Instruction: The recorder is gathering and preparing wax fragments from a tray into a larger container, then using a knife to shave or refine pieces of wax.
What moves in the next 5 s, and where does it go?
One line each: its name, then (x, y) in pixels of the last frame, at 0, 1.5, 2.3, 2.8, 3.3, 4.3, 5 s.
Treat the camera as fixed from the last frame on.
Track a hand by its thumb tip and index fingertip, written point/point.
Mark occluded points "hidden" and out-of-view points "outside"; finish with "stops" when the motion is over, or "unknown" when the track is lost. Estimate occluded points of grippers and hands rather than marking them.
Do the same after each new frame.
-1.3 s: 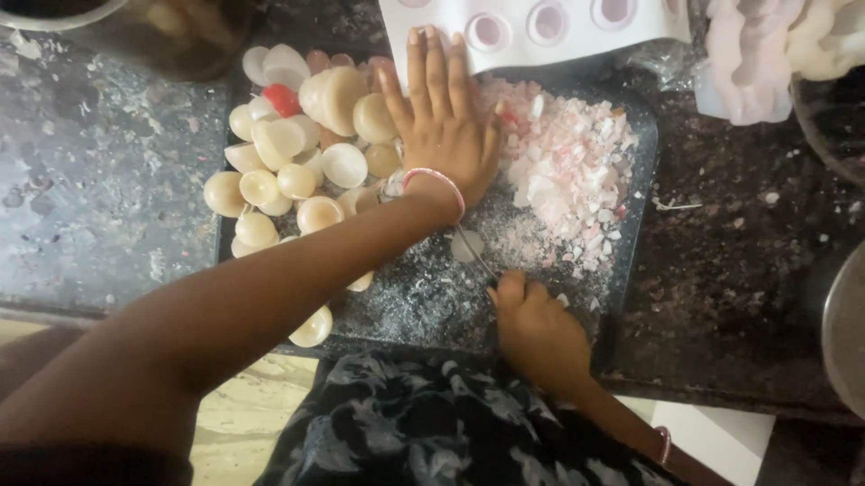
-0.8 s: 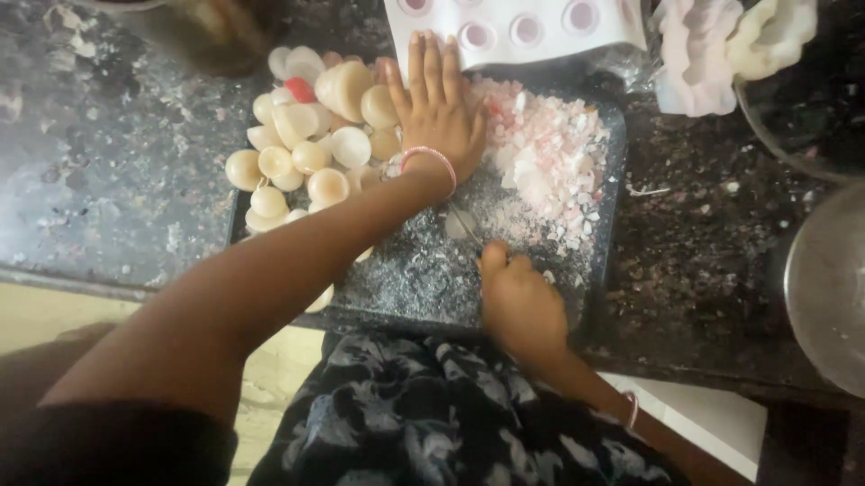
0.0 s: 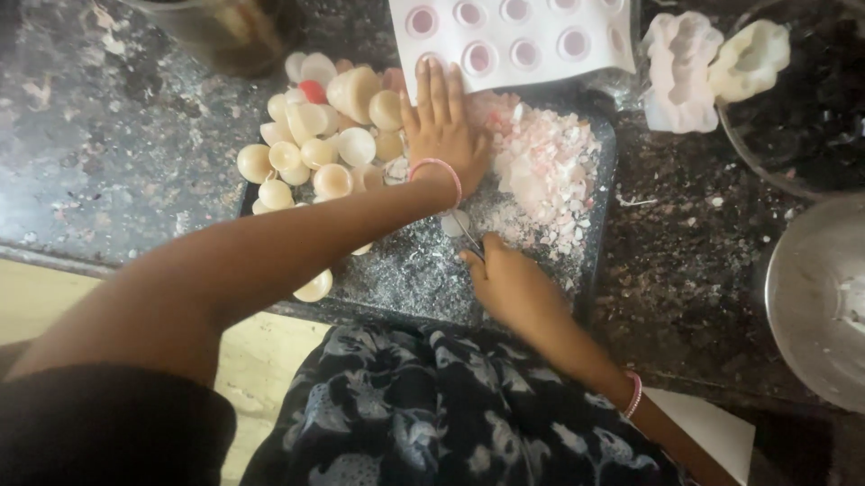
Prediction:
blue-handled knife: (476, 248) (463, 246) (497, 230) (516, 236) (487, 252) (491, 251) (483, 257)
translucent white wax piece: (456, 223) (456, 223) (456, 223) (457, 217) hidden hidden (473, 218)
left hand: (485, 133)/(448, 65) (477, 125)/(448, 63) (462, 146)/(452, 90) (446, 241)/(463, 205) (475, 242)/(462, 203) (462, 238)/(461, 202) (547, 166)/(530, 80)
right hand: (467, 254)/(489, 256) (458, 250)/(484, 255) (496, 243)/(498, 254) (508, 255)/(510, 277) (484, 264)/(500, 277) (482, 259)/(502, 270) (475, 268)/(498, 281)

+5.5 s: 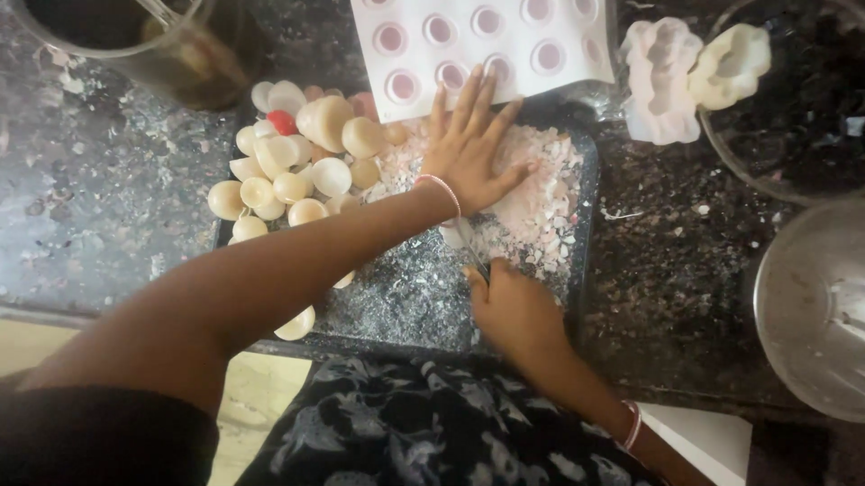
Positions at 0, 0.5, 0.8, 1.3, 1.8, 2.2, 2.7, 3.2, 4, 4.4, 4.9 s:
blue-handled knife: (478, 262) (478, 259) (481, 258) (480, 256) (483, 257) (479, 254) (480, 253) (482, 249) (481, 252) (478, 289) (505, 284)
left hand: (532, 167)/(514, 98) (535, 156)/(520, 90) (534, 152)/(522, 90) (537, 152)/(521, 91) (538, 153)/(523, 92) (539, 152)/(522, 91) (540, 152)/(520, 88) (541, 149)/(519, 86) (535, 158)/(519, 97) (528, 134)/(508, 105) (247, 320)/(252, 301)
right hand: (471, 272)/(495, 282) (469, 267)/(496, 276) (471, 264)/(499, 274) (470, 264)/(497, 274) (472, 263)/(499, 270) (469, 261)/(496, 269) (469, 260)/(498, 266) (471, 258)/(498, 265) (472, 261)/(498, 268) (453, 294)/(476, 290) (494, 294)/(506, 308)

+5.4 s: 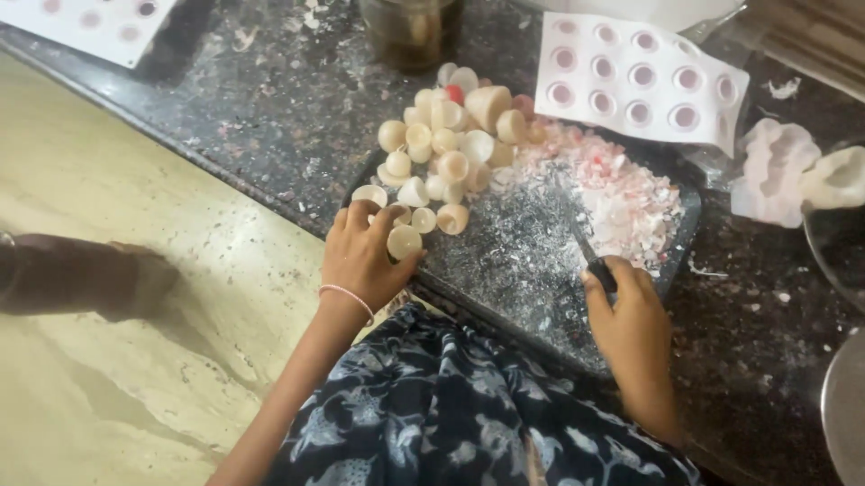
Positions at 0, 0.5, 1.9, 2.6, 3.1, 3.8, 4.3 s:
blue-handled knife: (589, 257) (581, 264) (581, 238) (566, 236) (567, 240) (558, 239) (565, 233)
small cream wax cup: (423, 220) (428, 214) (558, 205) (545, 220) stops
left hand: (418, 251)/(404, 210) (430, 218)/(420, 204) (556, 214)/(554, 194) (632, 119)/(605, 58) (617, 129)/(603, 66) (623, 128)/(604, 71) (620, 131)/(606, 76)
right hand: (582, 277)/(600, 266) (579, 281)/(602, 265) (574, 260)/(592, 237) (563, 261)/(578, 239) (573, 271)/(579, 260) (564, 266)/(572, 254) (565, 254)/(579, 250)

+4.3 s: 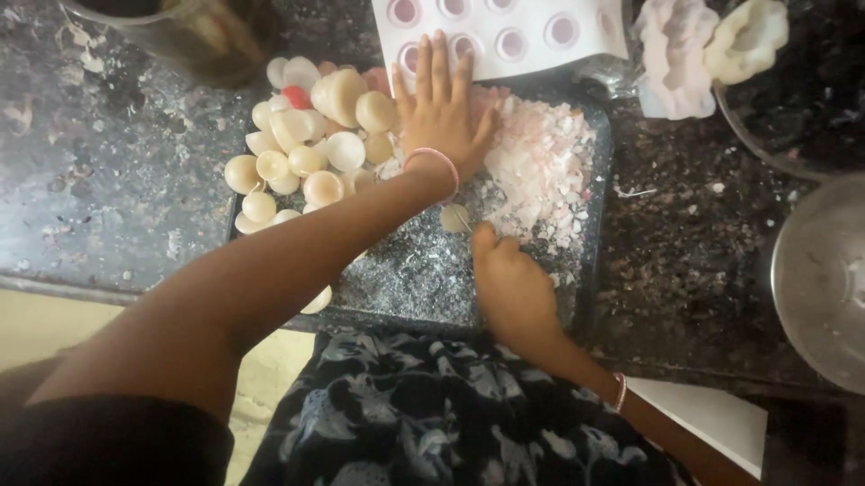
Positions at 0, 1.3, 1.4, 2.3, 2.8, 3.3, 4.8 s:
blue-handled knife: (472, 231) (462, 228) (461, 229) (463, 222) (461, 223) (510, 218) (479, 229)
left hand: (494, 107)/(462, 49) (494, 111)/(460, 54) (495, 108)/(460, 54) (490, 96)/(461, 48) (499, 96)/(460, 45) (462, 221)/(437, 187) (449, 187)/(449, 167)
right hand: (477, 254)/(491, 245) (455, 246)/(470, 246) (456, 247)/(471, 247) (461, 233)/(473, 234) (456, 234)/(471, 231) (495, 228)/(505, 216) (477, 251)/(490, 246)

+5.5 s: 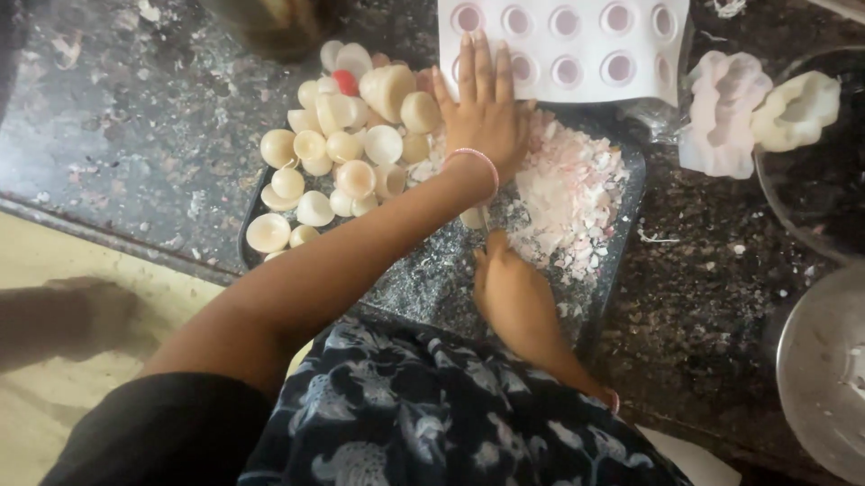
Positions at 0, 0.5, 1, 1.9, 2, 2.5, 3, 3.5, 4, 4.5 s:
blue-handled knife: (487, 232) (485, 234) (481, 231) (475, 213) (475, 210) (481, 221) (524, 222) (547, 216) (561, 217) (562, 213)
small cream wax cup: (473, 216) (473, 216) (473, 216) (465, 207) (465, 206) (466, 216) (521, 199) (533, 197) (533, 179) (533, 188)
left hand: (531, 102)/(499, 45) (520, 99)/(498, 38) (521, 94)/(502, 38) (528, 85)/(509, 37) (529, 82)/(510, 33) (522, 101)/(500, 42) (541, 182)/(541, 154) (542, 163)/(553, 161) (534, 177)/(537, 174) (522, 177)/(535, 191)
right hand: (479, 254)/(494, 252) (481, 255)/(498, 254) (480, 254)/(493, 255) (478, 234)/(487, 236) (480, 232)/(488, 231) (476, 239)/(488, 227) (514, 225)/(505, 231) (541, 206)/(526, 218) (538, 211)/(539, 223) (532, 200)/(547, 233)

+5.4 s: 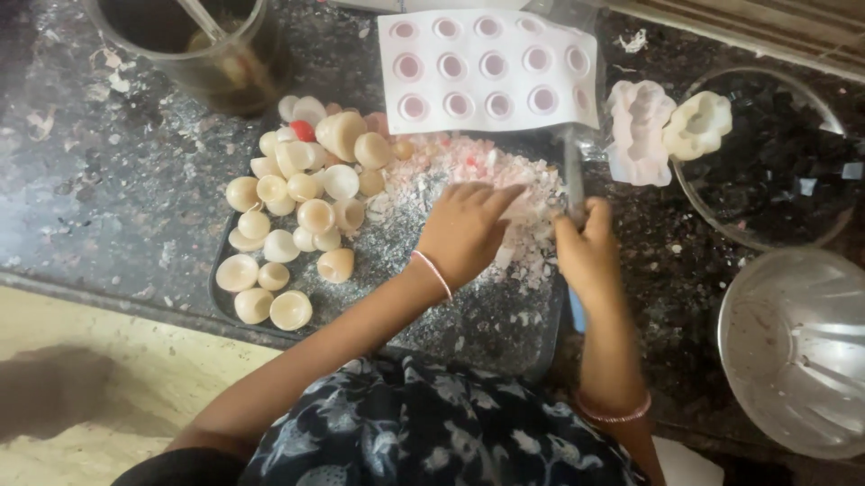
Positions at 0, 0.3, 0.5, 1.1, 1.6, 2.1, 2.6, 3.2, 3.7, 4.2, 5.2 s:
blue-handled knife: (576, 219) (524, 258) (456, 321) (509, 266) (495, 270) (519, 270) (509, 268) (502, 265) (502, 277) (470, 263) (491, 259)
thin white wax cup: (312, 157) (312, 157) (312, 157) (312, 157) (312, 157) (312, 157) (312, 172) (312, 189) (307, 170) (447, 252) (472, 259)
left hand: (504, 223)/(519, 188) (435, 227)/(466, 192) (381, 212)/(388, 177) (238, 254)/(235, 235) (247, 277)/(224, 244) (271, 262)/(248, 242) (327, 210)/(329, 196) (303, 203)/(300, 178) (308, 185)/(297, 170) (433, 239)/(448, 247) (486, 283)/(481, 263)
right hand: (559, 213)/(571, 212) (513, 274)/(527, 255) (463, 334)/(461, 318) (498, 277)/(504, 256) (486, 285)/(496, 267) (513, 281)/(522, 271) (503, 277)/(513, 270) (497, 276)/(507, 271) (500, 281)/(494, 287) (427, 280)/(467, 274) (464, 269)/(490, 276)

